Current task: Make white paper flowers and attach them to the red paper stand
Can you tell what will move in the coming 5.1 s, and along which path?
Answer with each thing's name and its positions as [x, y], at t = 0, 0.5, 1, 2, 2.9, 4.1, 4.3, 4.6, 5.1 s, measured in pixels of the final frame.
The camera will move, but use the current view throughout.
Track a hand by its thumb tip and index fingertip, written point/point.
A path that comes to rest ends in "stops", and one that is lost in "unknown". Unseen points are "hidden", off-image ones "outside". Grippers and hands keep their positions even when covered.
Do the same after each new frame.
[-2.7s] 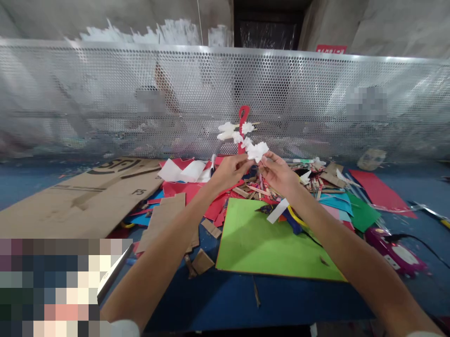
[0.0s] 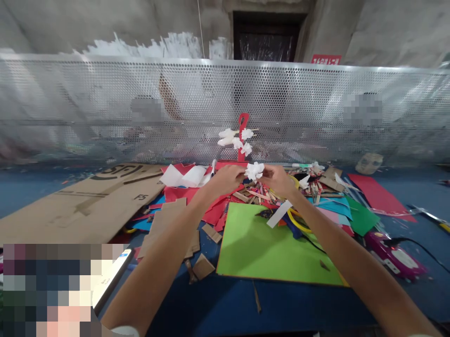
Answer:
white paper flower: [255, 171] [254, 174] [253, 176] [248, 185] [249, 180] [278, 162] [272, 159] [258, 161] [248, 162]
left hand: [242, 176]/[246, 181] [247, 183]/[248, 190] unknown
right hand: [255, 178]/[254, 175] [258, 178]/[261, 178] [257, 181]/[253, 178] [253, 190]/[251, 189] [252, 181]/[250, 183] [284, 165]/[282, 165] [278, 161]/[276, 161] [264, 162]/[261, 162] [253, 163]/[249, 161]

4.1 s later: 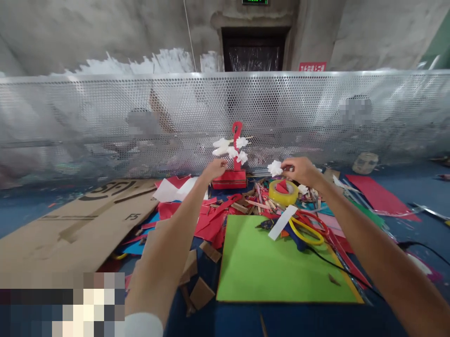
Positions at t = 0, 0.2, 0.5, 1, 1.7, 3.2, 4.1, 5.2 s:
white paper flower: [275, 168] [268, 166] [254, 169] [245, 170] stops
left hand: [227, 166]/[230, 165] [234, 168]/[236, 169] [235, 169]/[235, 169] [235, 170]/[235, 171] [236, 170]/[232, 170] [236, 169]/[232, 169] [237, 171]/[236, 173] [237, 169]/[235, 167]
right hand: [281, 171]/[278, 171] [275, 168]/[273, 168] [260, 169]/[258, 169] [250, 171]/[245, 169] [244, 172]/[243, 169] [242, 166]/[247, 162] [242, 171]/[244, 167] [247, 168]/[248, 165]

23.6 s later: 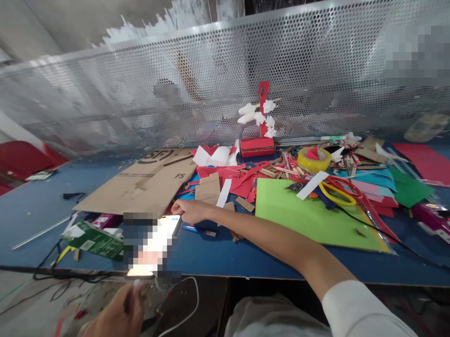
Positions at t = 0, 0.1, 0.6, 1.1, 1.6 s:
right hand: [188, 220]/[174, 213] [188, 220]/[174, 213] [188, 219]/[172, 212] [186, 214]/[174, 206] [265, 165]/[260, 163]

